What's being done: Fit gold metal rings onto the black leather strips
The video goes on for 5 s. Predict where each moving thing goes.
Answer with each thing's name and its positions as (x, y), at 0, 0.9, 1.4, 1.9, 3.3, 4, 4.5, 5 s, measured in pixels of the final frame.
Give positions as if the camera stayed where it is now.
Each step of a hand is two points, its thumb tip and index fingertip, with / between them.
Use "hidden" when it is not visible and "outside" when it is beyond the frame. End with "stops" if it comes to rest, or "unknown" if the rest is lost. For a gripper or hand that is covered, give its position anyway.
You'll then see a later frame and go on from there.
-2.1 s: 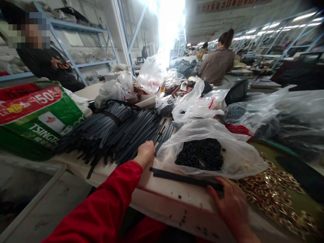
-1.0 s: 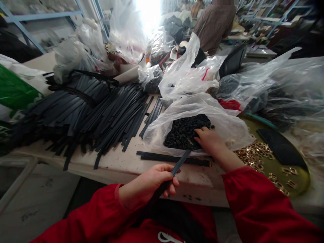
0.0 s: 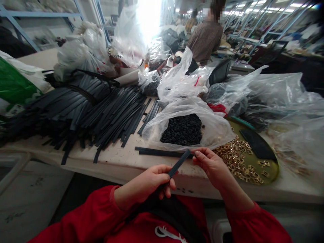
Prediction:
black leather strip: (165, 181) (150, 155) (169, 178) (177, 167) (179, 175) (189, 156) (174, 166) (172, 174)
gold metal ring: hidden hidden hidden hidden (224, 155) (203, 154) (184, 171) (182, 179)
small black loop: (194, 154) (198, 171) (188, 164) (185, 161) hidden hidden hidden hidden
left hand: (171, 181)/(178, 175) (118, 142)/(115, 142) (179, 173)/(185, 173) (179, 168)/(181, 174) (184, 177)/(181, 184) (192, 158)/(190, 166) (181, 169)/(179, 172) (180, 178)/(178, 184)
right hand: (196, 152)/(196, 152) (202, 171)/(200, 169) (190, 161)/(188, 160) (188, 161)/(187, 163) (221, 157)/(218, 158) (208, 160)/(205, 157) (182, 177)/(182, 165) (184, 183)/(182, 173)

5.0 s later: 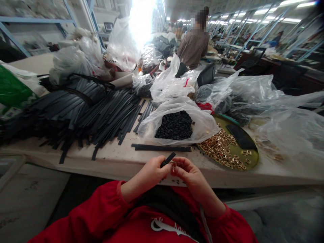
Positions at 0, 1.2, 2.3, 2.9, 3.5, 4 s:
black leather strip: (165, 162) (171, 162) (170, 161) (165, 144) (164, 144) (166, 156)
gold metal ring: (174, 165) (171, 160) (167, 161) hidden hidden hidden
small black loop: hidden hidden hidden (176, 129) (173, 140) (174, 154)
left hand: (172, 165)/(170, 170) (172, 164)/(170, 169) (170, 164)/(166, 167) (166, 145)/(166, 148) (166, 144)/(165, 147) (167, 156)/(168, 161)
right hand: (175, 168)/(174, 161) (174, 160)/(175, 162) (170, 163)/(172, 165) (177, 131)/(176, 132) (175, 140)/(176, 140) (175, 154)/(176, 154)

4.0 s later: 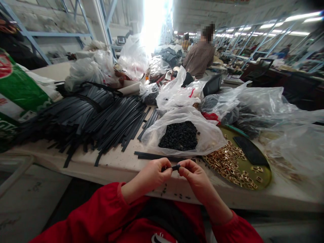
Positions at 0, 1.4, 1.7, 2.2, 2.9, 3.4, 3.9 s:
black leather strip: (170, 169) (172, 169) (171, 171) (167, 177) (172, 177) (173, 190) (174, 195)
gold metal ring: hidden (173, 168) (172, 172) (175, 181) hidden hidden hidden
small black loop: (178, 167) (176, 168) (175, 171) (175, 174) (176, 178) (177, 191) (177, 197)
left hand: (171, 169)/(171, 174) (173, 171)/(175, 166) (171, 173)/(172, 167) (174, 180)/(168, 175) (174, 182)/(176, 179) (175, 190)/(178, 194) (174, 198)/(179, 193)
right hand: (179, 168)/(180, 167) (178, 169)/(179, 166) (181, 170)/(177, 171) (175, 181)/(175, 180) (179, 176)/(181, 178) (179, 190)/(181, 192) (181, 197)/(181, 200)

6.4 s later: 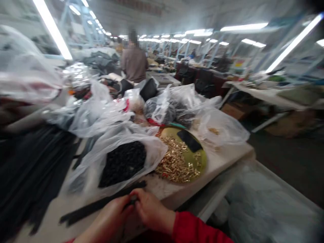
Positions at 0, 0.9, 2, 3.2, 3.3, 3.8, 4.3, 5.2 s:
black leather strip: (129, 202) outside outside (101, 216) (102, 212) (94, 211) stops
black leather strip: hidden hidden hidden hidden hidden (51, 166) outside outside
small black loop: hidden (118, 220) outside hidden hidden hidden hidden hidden
left hand: (130, 209)/(132, 210) (109, 228)/(112, 226) outside (102, 224)/(104, 220) (100, 220)/(102, 218) (61, 183)/(59, 184) (64, 238)/(70, 231) (34, 241)/(52, 233)
right hand: (136, 203)/(130, 195) (122, 221)/(122, 219) outside (135, 203)/(140, 196) (135, 199)/(141, 190) (137, 197)/(140, 189) (108, 230)/(108, 223) (124, 191)/(127, 192)

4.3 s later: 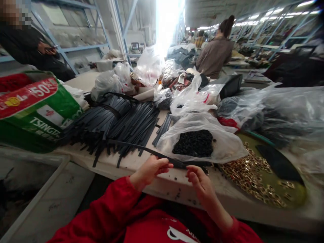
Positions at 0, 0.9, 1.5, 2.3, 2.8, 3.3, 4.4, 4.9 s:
black leather strip: (148, 151) (148, 171) (158, 172) (146, 181) (147, 191) (182, 170) (194, 169) (195, 166)
gold metal ring: hidden hidden hidden hidden hidden hidden (236, 167) (223, 167)
small black loop: hidden hidden (197, 144) (191, 161) (193, 176) (202, 169) hidden hidden
left hand: (169, 161)/(169, 160) (163, 152)/(166, 154) (177, 157)/(183, 162) (184, 166)/(186, 174) (191, 178)/(190, 188) (184, 173)/(181, 180) (196, 169)/(195, 175) (201, 169)/(199, 176)
right hand: (192, 174)/(189, 171) (201, 160)/(200, 162) (196, 146)/(196, 145) (192, 161)/(192, 160) (194, 175)/(193, 174) (204, 170)/(201, 167) (236, 168)/(236, 171) (226, 170)/(226, 170)

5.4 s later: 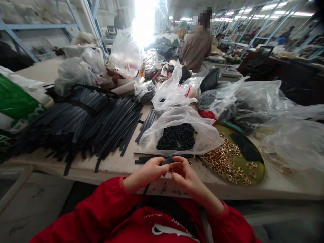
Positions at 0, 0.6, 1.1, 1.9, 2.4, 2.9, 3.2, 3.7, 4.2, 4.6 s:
black leather strip: (149, 181) (144, 186) (167, 168) (172, 169) (170, 169) (169, 172) (150, 190) (169, 173) (164, 164) (147, 174)
gold metal ring: (171, 169) (173, 167) (177, 165) (179, 165) (180, 164) (172, 171) (172, 172) (170, 173) hidden hidden
left hand: (170, 167)/(168, 170) (170, 165)/(166, 171) (166, 169)/(167, 174) (173, 170)/(172, 177) (174, 171)/(173, 177) (173, 173)/(167, 176) (174, 174)/(168, 175) (172, 174)/(166, 175) (167, 166)/(168, 168) (165, 157)/(165, 162)
right hand: (173, 174)/(173, 161) (173, 169)/(174, 156) (181, 165)/(181, 161) (182, 164)/(179, 159) (181, 162)/(178, 160) (175, 171)/(173, 170) (174, 173)/(172, 172) (173, 174)/(175, 175) (181, 155)/(178, 153) (177, 145)/(176, 145)

